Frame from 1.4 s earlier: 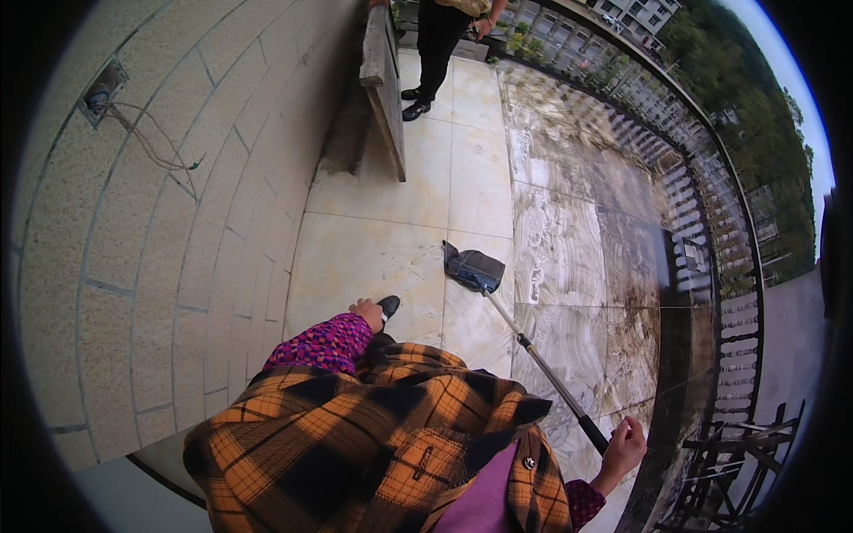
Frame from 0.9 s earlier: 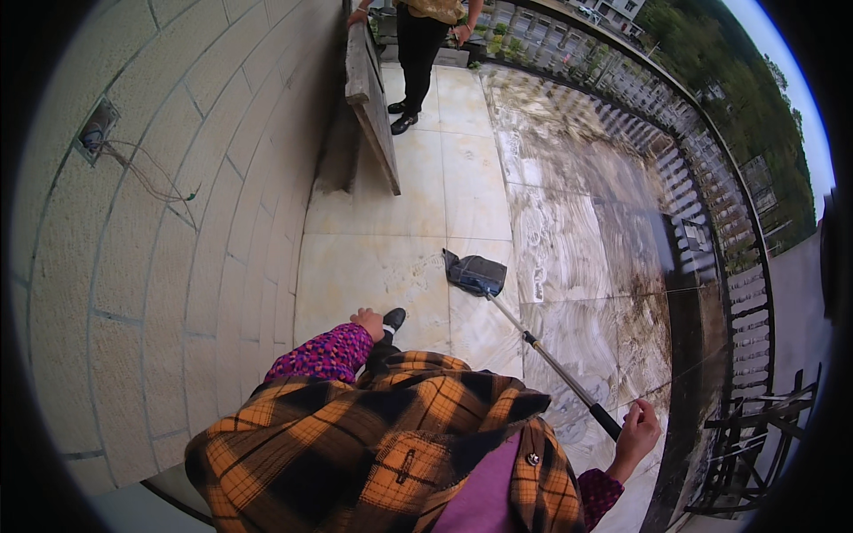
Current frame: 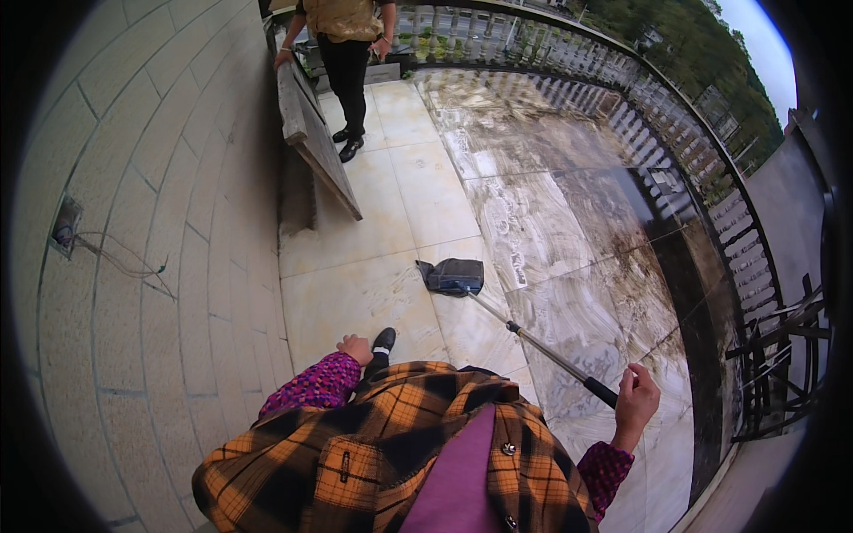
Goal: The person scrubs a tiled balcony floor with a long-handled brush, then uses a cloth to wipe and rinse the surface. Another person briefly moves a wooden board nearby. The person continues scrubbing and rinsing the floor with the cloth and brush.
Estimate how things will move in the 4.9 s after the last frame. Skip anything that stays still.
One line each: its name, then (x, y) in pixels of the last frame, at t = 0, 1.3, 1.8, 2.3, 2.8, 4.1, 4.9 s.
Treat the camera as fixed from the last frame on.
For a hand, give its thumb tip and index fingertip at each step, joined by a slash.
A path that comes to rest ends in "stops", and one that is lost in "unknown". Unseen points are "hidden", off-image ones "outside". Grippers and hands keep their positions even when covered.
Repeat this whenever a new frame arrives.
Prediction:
long-handled floor brush: (513, 326) (507, 322) (491, 333) (469, 317) (426, 314) (334, 325) (476, 489)
dark grey cloth: (452, 273) (452, 273) (452, 266) (437, 253) (380, 242) (299, 256) (341, 382)
left hand: (367, 353)/(364, 348) (396, 353)/(394, 343) (507, 381)/(514, 377) (481, 355)/(481, 352) (446, 349)/(447, 350) (356, 349)/(358, 348) (502, 504)/(503, 500)
right hand: (631, 372)/(632, 369) (667, 395)/(667, 384) (586, 448)/(592, 441) (539, 453)/(543, 441) (528, 427)/(526, 407) (421, 433)/(415, 403) outside

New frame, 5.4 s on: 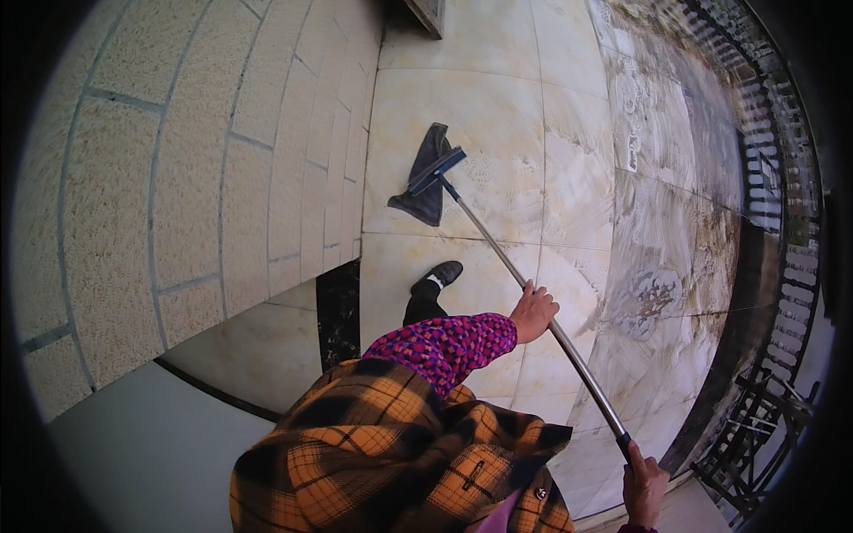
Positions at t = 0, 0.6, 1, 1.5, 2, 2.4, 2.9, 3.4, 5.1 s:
long-handled floor brush: (522, 282) (478, 183) (514, 224) (551, 386) (532, 350) (446, 261) (472, 366) (564, 418) (537, 148)
dark grey cloth: (425, 180) (405, 122) (432, 111) (503, 260) (467, 243) (382, 163) (385, 272) (498, 355) (468, 80)
left hand: (545, 316)/(547, 314) (497, 215)/(498, 215) (529, 255)/(531, 253) (556, 409)/(559, 405) (537, 376)/(536, 375) (465, 284)/(466, 284) (500, 374)/(501, 371) (570, 430)/(570, 426) (552, 219)/(557, 202)
right hand: (630, 471)/(634, 444) (568, 364)/(572, 329) (590, 411)/(595, 379) outside/(585, 529) (563, 519)/(574, 501) (529, 439)/(535, 409) (584, 507)/(585, 485) outside (602, 347)/(608, 309)

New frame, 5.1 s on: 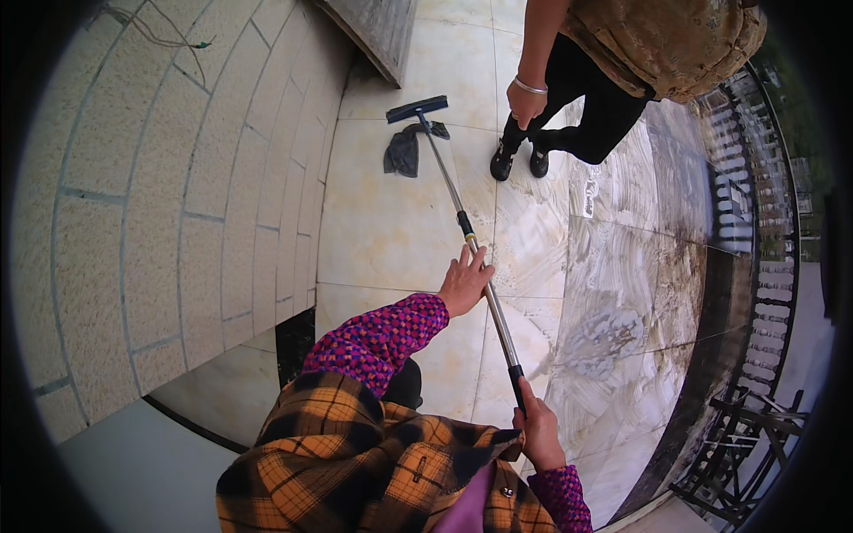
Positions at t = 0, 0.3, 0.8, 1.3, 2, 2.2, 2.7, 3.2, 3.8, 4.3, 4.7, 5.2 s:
long-handled floor brush: (464, 221) (453, 219) (464, 345) (463, 348) (533, 208) (545, 260) (515, 440) (491, 480) (474, 488) (472, 462) (521, 392) (598, 273)
dark grey cloth: (405, 148) (405, 148) (418, 237) (431, 259) (506, 136) (522, 154) (542, 346) (517, 416) (525, 413) (522, 381) (559, 300) (598, 199)
left hand: (481, 286)/(486, 270) (468, 269)/(471, 258) (470, 401)/(480, 383) (463, 385)/(469, 378) (527, 271)/(533, 260) (534, 337)/(550, 317) (482, 482)/(503, 481) (469, 499)/(474, 499) (451, 515)/(457, 516) (449, 484)/(456, 482) (495, 409)/(497, 408) (559, 302)/(568, 299)
right hand: (518, 413)/(524, 379) (503, 380)/(508, 348) (483, 505)/(491, 483) (448, 498)/(467, 477) (532, 352)/(541, 328) (533, 415)/(545, 389) outside outside outside outside (472, 513)/(487, 500) (573, 398)/(583, 379)

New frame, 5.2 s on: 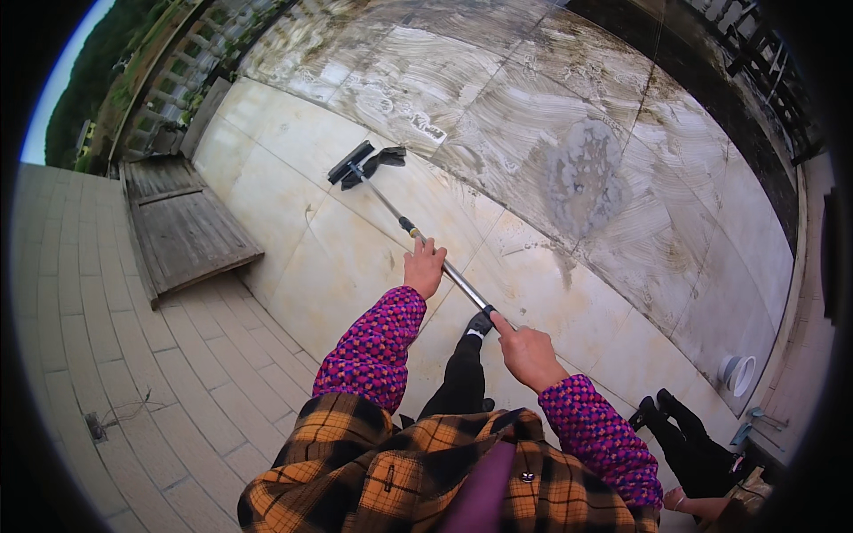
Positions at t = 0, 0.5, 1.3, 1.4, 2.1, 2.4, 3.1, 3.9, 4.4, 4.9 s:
long-handled floor brush: (407, 224) (444, 219) (636, 442) (640, 450) (595, 476) (554, 464) (592, 466) (540, 371) (447, 352) (534, 427)
dark grey cloth: (375, 163) (384, 162) (620, 344) (631, 360) (599, 407) (560, 392) (535, 413) (456, 323) (353, 317) (377, 355)
left hand: (437, 265)/(438, 255) (478, 253)/(479, 246) (633, 484)/(646, 471) (635, 493)/(648, 481) (606, 502)/(608, 499) (573, 489)/(576, 487) (613, 485)/(615, 483) (572, 385)/(572, 383) (499, 361)/(501, 356) (585, 429)/(584, 430)
right hand: (504, 340)/(496, 314) (559, 317)/(546, 295) outside outside outside outside outside (608, 478)/(610, 457) (561, 449)/(552, 426) (641, 506)/(637, 491)

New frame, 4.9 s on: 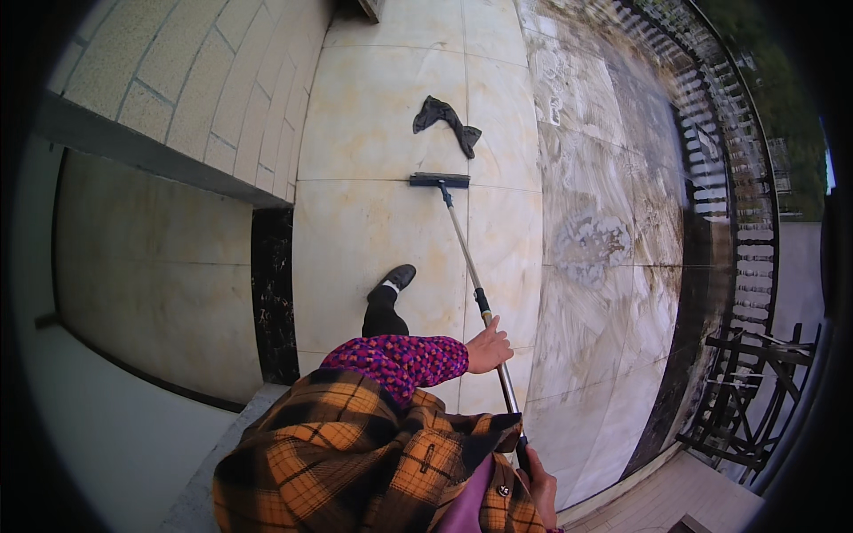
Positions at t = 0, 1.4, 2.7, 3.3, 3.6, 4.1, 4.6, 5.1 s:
long-handled floor brush: (481, 298) (425, 309) (524, 432) (448, 424) (434, 423) (553, 477) (530, 510) (525, 507)
dark grey cloth: (446, 120) (356, 231) (495, 382) (410, 375) (396, 374) (562, 458) (590, 473) (582, 457)
left hand: (497, 353)/(496, 354) (450, 340)/(448, 339) (535, 458)/(535, 451) (473, 449)/(473, 443) (456, 426)/(448, 423) (552, 487)/(550, 483) (504, 527)/(509, 522) (480, 520)/(484, 513)
right hand: (518, 468)/(530, 442) (500, 464)/(501, 440) outside (557, 530)/(549, 519) (541, 508)/(528, 496) outside outside outside

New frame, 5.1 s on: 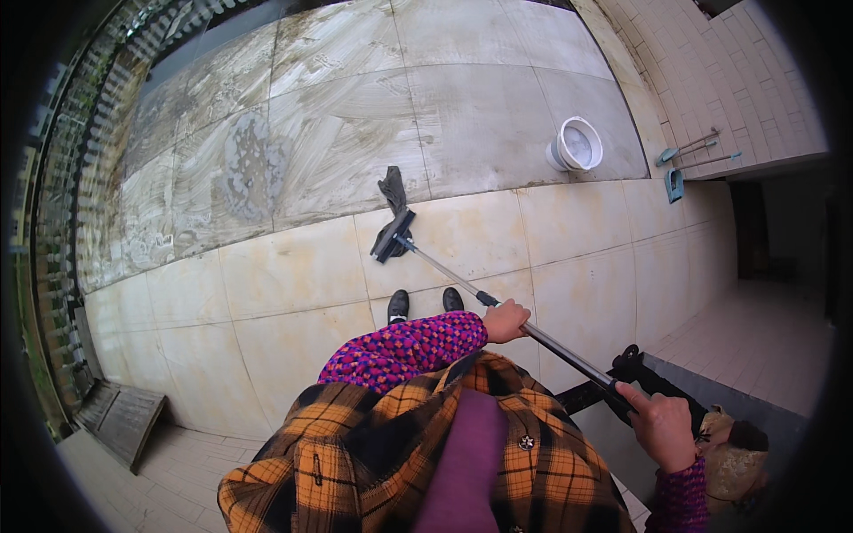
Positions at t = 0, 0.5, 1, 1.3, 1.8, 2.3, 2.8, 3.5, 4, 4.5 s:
long-handled floor brush: (485, 298) (517, 268) (566, 289) (567, 299) (551, 383) (527, 434) (524, 438) (523, 431) stops
left hand: (528, 334)/(519, 324) (553, 328)/(564, 312) (369, 303)/(364, 289) (338, 298)/(330, 293) (383, 265)/(379, 256) (379, 277)/(372, 266) (377, 275)/(370, 263) (341, 298)/(335, 290) (331, 274)/(327, 268) (349, 285)/(345, 280)
right hand: (639, 415)/(628, 387) (629, 464)/(632, 438) (669, 421)/(674, 396) (674, 408)/(673, 394) (621, 484)/(627, 472) (585, 521)/(586, 517) (582, 503)/(582, 503) (543, 413)/(547, 403) (559, 326)/(560, 315) (624, 368)/(628, 367)

